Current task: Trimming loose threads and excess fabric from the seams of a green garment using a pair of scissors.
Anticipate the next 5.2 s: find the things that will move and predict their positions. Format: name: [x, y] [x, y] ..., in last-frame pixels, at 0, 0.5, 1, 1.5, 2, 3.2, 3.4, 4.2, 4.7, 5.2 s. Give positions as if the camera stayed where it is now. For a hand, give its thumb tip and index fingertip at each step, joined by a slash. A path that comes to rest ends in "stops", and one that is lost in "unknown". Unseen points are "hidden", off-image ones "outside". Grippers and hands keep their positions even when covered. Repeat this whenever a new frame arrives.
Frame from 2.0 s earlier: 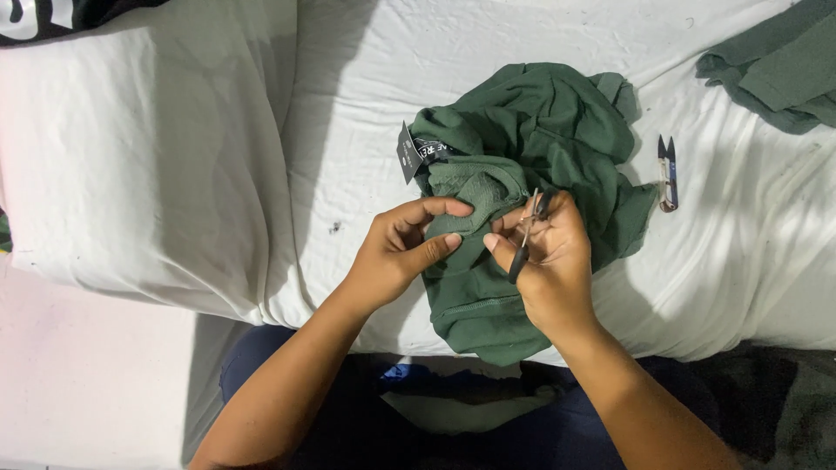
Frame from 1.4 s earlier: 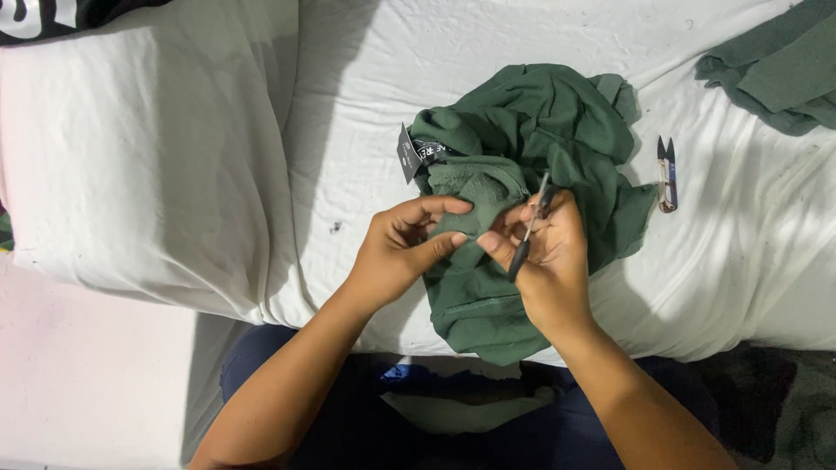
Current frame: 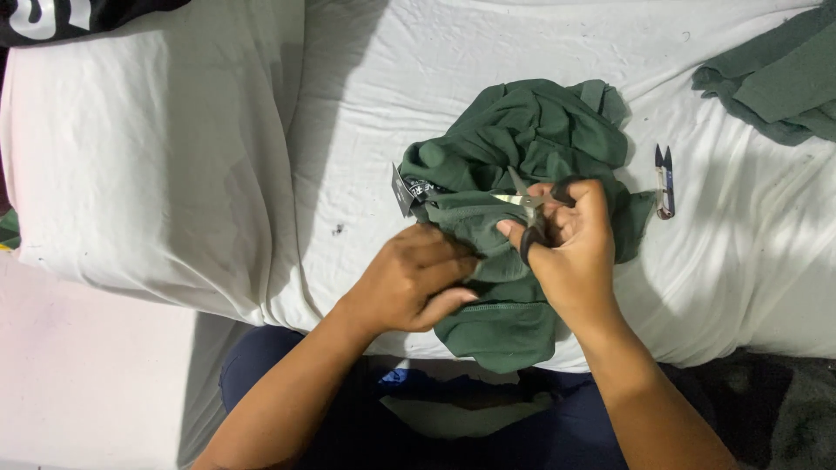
green garment with hang tag: [516, 196] [508, 204] [510, 205] [510, 205] [510, 204] [515, 213] [488, 187] [420, 143] [445, 136] [452, 140]
black-handled scissors: [534, 209] [548, 223] [555, 215] [559, 208] [553, 208] [525, 207] [520, 150] [547, 141] [522, 200] [556, 218]
left hand: [481, 287]/[477, 271] [416, 198]/[417, 196] [413, 209]/[416, 184] [422, 221]/[415, 166] [425, 206]/[405, 166] [438, 185]/[432, 179] [401, 177]/[395, 173] [331, 162]/[334, 170] [356, 164]/[366, 176] [373, 177]/[373, 186]
right hand: [502, 223]/[548, 193] [529, 219]/[558, 208] [529, 210]/[568, 201] [528, 206]/[569, 189] [516, 216]/[551, 197] [540, 233]/[563, 191] [516, 158]/[545, 123] [547, 156]/[564, 128] [488, 207]/[530, 180] [523, 210]/[564, 200]

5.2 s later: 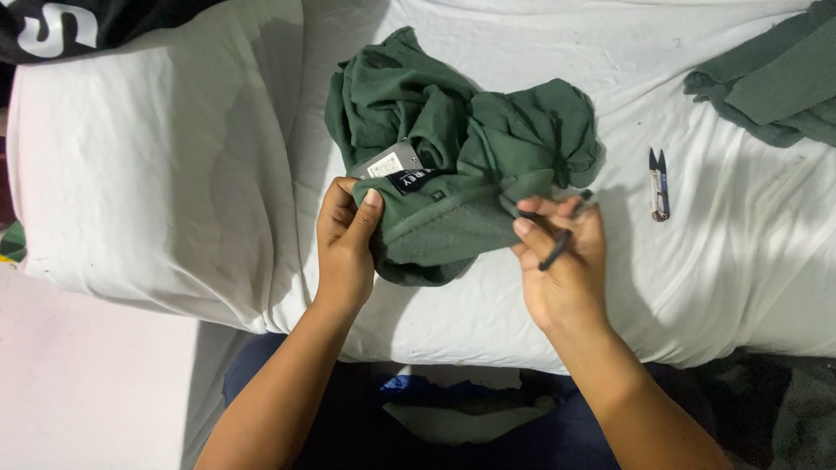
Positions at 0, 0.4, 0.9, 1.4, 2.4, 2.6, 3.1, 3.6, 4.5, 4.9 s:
black-handled scissors: [555, 228] [637, 238] [597, 248] [538, 258] [533, 269] [510, 275] [557, 250] [539, 240] [506, 257] [507, 255]
left hand: [374, 191]/[374, 200] [410, 208]/[388, 202] [489, 262]/[472, 205] [466, 250]/[476, 243] [468, 250]/[474, 248] [468, 250]/[474, 249] [468, 248]/[474, 247] [448, 230]/[452, 237] [445, 236]/[457, 236] [443, 237]/[455, 236]
right hand: [522, 221]/[563, 211] [566, 234]/[603, 224] [533, 250]/[574, 235] [506, 245]/[542, 250] [491, 247]/[531, 248] [494, 242]/[515, 254] [513, 238]/[553, 238] [502, 270]/[541, 204] [513, 277]/[542, 251] [515, 277]/[542, 253]

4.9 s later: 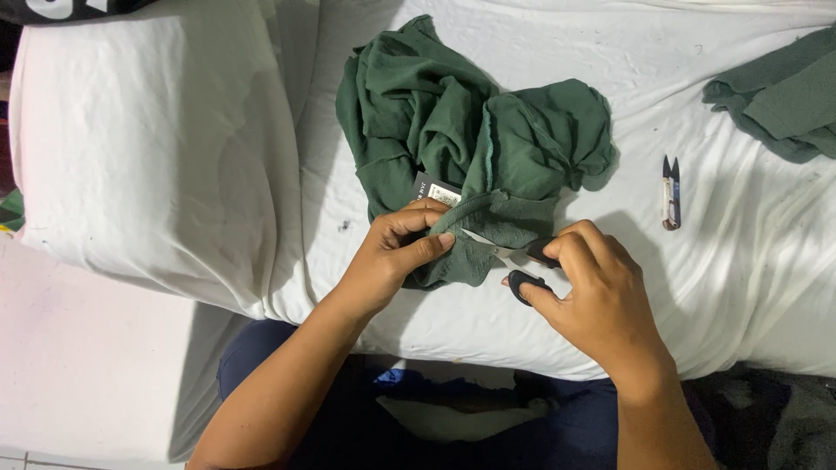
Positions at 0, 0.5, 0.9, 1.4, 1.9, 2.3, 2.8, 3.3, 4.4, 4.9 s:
black-handled scissors: [515, 260] [515, 259] [514, 261] [513, 260] [531, 251] [542, 241] [554, 242] [560, 241] [549, 246] [548, 244]
left hand: [452, 238]/[464, 238] [450, 236]/[462, 238] [450, 237]/[461, 237] [451, 238]/[462, 240] [456, 239]/[464, 244] [455, 233]/[466, 234] [470, 253]/[456, 196] [449, 264]/[466, 209] [449, 260]/[466, 243] [456, 264]/[467, 239]
right hand: [521, 282]/[552, 260] [524, 275]/[555, 260] [522, 285]/[555, 255] [523, 280]/[551, 260] [526, 268]/[560, 256] [519, 268]/[546, 254] [501, 253]/[531, 244] [507, 247]/[539, 240] [502, 252]/[533, 243] [502, 255]/[533, 247]

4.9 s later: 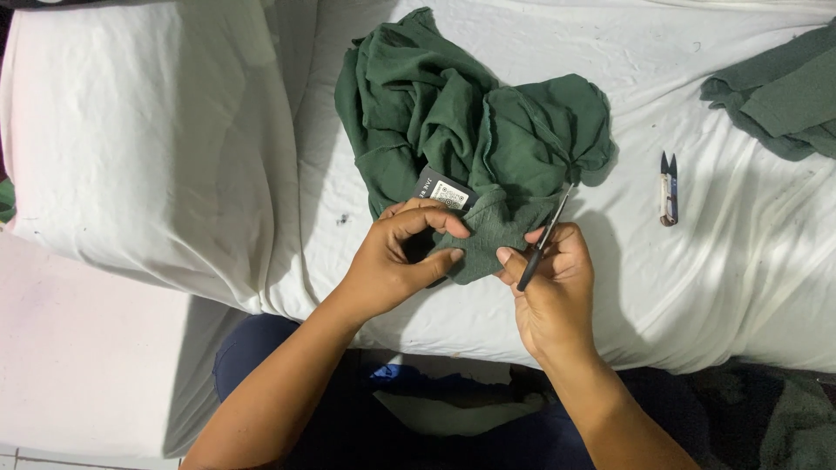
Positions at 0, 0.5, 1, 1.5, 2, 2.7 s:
black-handled scissors: [546, 239] [577, 252] [573, 234] [609, 227] [557, 244] [499, 291]
left hand: [455, 257]/[466, 232] [456, 247]/[455, 235] [467, 256]/[470, 252] [446, 229]/[432, 244] [478, 249]/[474, 236] [477, 251]/[482, 243]
right hand: [500, 250]/[531, 241] [534, 233]/[579, 234] [524, 241]/[545, 236] [548, 239]/[569, 234] [519, 244]/[548, 239] [497, 259]/[516, 264]

